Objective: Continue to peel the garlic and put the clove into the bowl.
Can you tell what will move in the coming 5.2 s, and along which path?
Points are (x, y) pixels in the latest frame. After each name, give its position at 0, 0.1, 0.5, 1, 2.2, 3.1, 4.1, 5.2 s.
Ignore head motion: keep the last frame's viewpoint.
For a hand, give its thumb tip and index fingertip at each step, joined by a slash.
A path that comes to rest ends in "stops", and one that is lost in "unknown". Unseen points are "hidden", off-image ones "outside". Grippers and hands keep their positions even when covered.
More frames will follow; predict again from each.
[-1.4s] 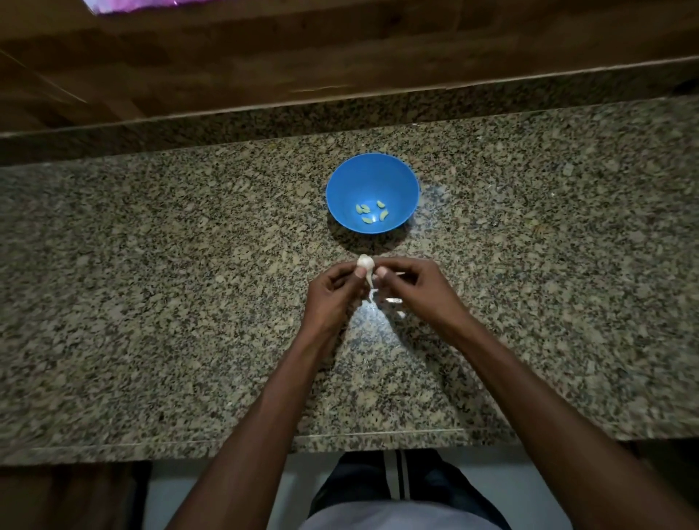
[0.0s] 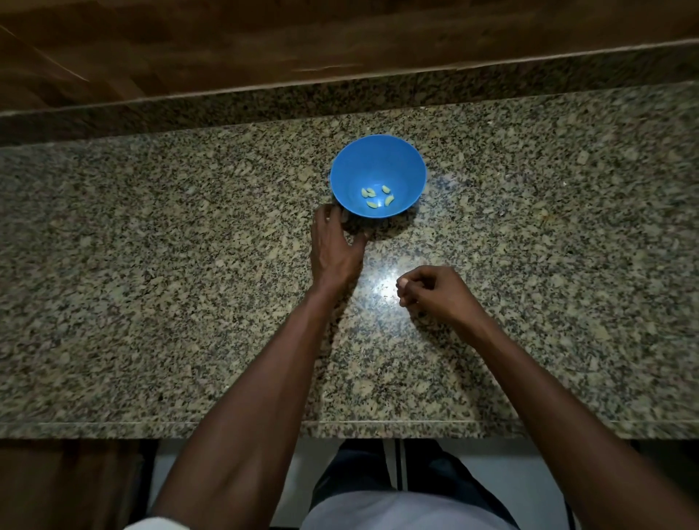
small garlic bulb with stem: hidden hidden (372, 272) (375, 284) (380, 285) (376, 285) (377, 284) (371, 285)
left hand: (365, 233)/(343, 213) (356, 232)/(345, 214) (369, 274)/(370, 275) (367, 288)/(366, 283) (383, 292)/(372, 285) (380, 286)/(369, 278) (381, 286)/(374, 275) (372, 284)/(369, 278)
right hand: (401, 278)/(401, 287) (403, 281)/(401, 290) (382, 269)/(375, 259) (382, 287)/(379, 275) (377, 294)/(379, 276) (376, 287)/(377, 280) (377, 287)/(377, 282) (367, 289)/(369, 284)

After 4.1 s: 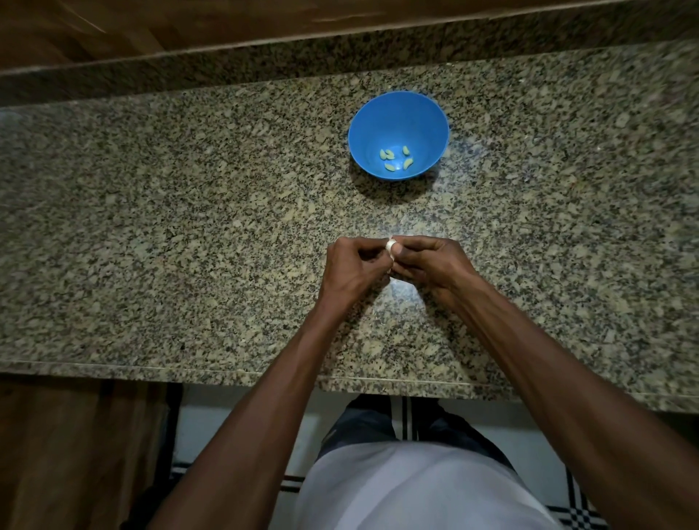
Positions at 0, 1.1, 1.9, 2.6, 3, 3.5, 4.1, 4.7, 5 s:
small garlic bulb with stem: (391, 248) (385, 249) (386, 248) (371, 255) (372, 256) (385, 244) stops
left hand: (395, 249)/(389, 238) (386, 247)/(383, 241) (376, 256)/(371, 252) (361, 261)/(363, 255) (373, 258)/(366, 252) (361, 263)/(357, 243) (363, 259)/(362, 245) (356, 266)/(358, 248) (358, 265)/(357, 248)
right hand: (391, 250)/(392, 246) (381, 252)/(383, 247) (392, 242)/(387, 232) (388, 247)/(376, 241) (377, 253)/(372, 247) (412, 263)/(412, 256) (406, 275)/(412, 281) (413, 289)/(407, 281) (416, 286)/(407, 282)

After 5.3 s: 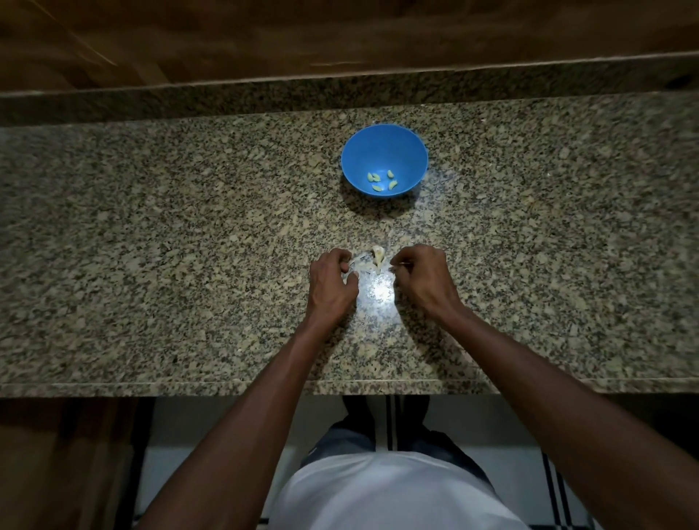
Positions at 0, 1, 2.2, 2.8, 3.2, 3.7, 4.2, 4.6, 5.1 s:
left hand: (352, 277)/(351, 260) (354, 265)/(350, 253) (381, 258)/(377, 254) (370, 258)/(366, 258) (373, 261)/(374, 261) (377, 263)/(371, 260) (371, 258)/(369, 261) (374, 263)/(378, 268) (368, 272)/(365, 266)
right hand: (404, 265)/(394, 264) (401, 283)/(401, 279) (383, 253)/(383, 255) (378, 264)/(379, 260) (391, 262)/(388, 264) (379, 267)/(378, 266) (380, 262)/(381, 260) (387, 266)/(384, 262) (391, 272)/(383, 262)

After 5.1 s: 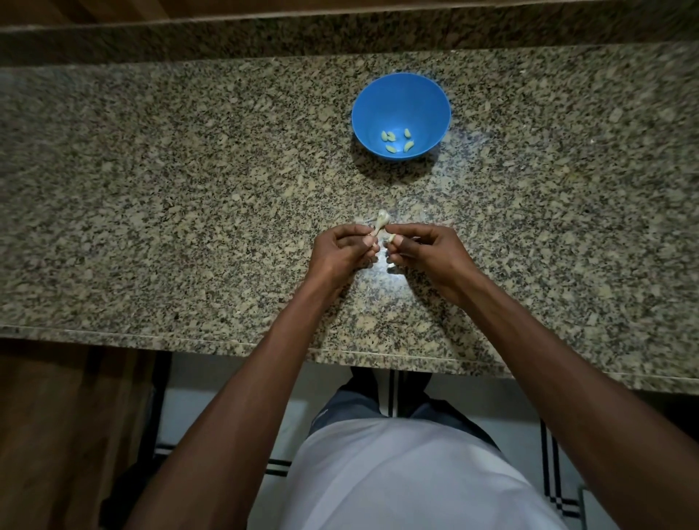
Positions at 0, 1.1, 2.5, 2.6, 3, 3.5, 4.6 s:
left hand: (372, 243)/(369, 235) (379, 238)/(379, 236) (383, 247)/(380, 235) (382, 244)/(381, 236) (379, 238)/(375, 235) (373, 237)/(370, 235) (362, 259)/(367, 249)

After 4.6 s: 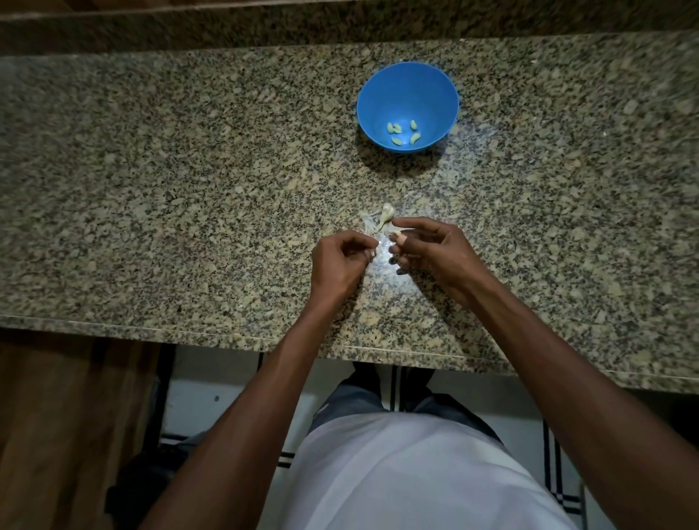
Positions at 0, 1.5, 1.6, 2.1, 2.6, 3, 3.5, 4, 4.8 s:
small garlic bulb with stem: (387, 214) (378, 194) (389, 194) stops
single garlic clove: (395, 236) hidden hidden hidden hidden (443, 192) stops
papery garlic skins: (371, 223) (371, 223) (371, 223) (371, 223) (371, 223) (371, 223) (360, 277) (361, 275) (324, 283)
left hand: (366, 254)/(371, 243) (351, 218)/(367, 201) (350, 218)/(367, 203) (344, 249)/(366, 242) (331, 245)/(350, 216) (315, 260)/(333, 232) (365, 277)/(365, 235) (362, 270)/(364, 265) (335, 256)/(333, 257)
right hand: (400, 243)/(394, 229) (381, 198)/(386, 200) (402, 187)/(398, 184) (420, 204)/(410, 195) (413, 237)/(404, 224) (405, 256)/(404, 241) (383, 285)/(386, 267) (372, 267)/(372, 270) (393, 251)/(390, 252)

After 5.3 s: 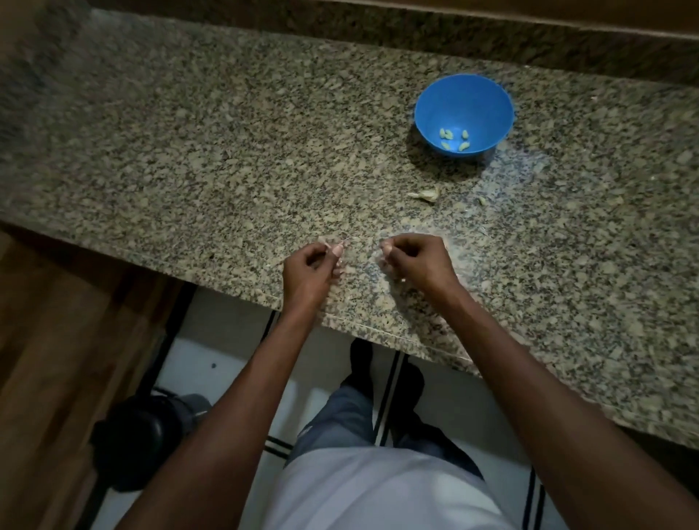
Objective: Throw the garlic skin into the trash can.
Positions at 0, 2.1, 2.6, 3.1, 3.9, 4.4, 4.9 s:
papery garlic skins: (334, 250) (127, 463) hidden hidden hidden hidden hidden
left hand: (337, 249)/(336, 255) (117, 474)/(111, 473) unknown
right hand: (385, 248)/(383, 253) (112, 460)/(103, 461) unknown

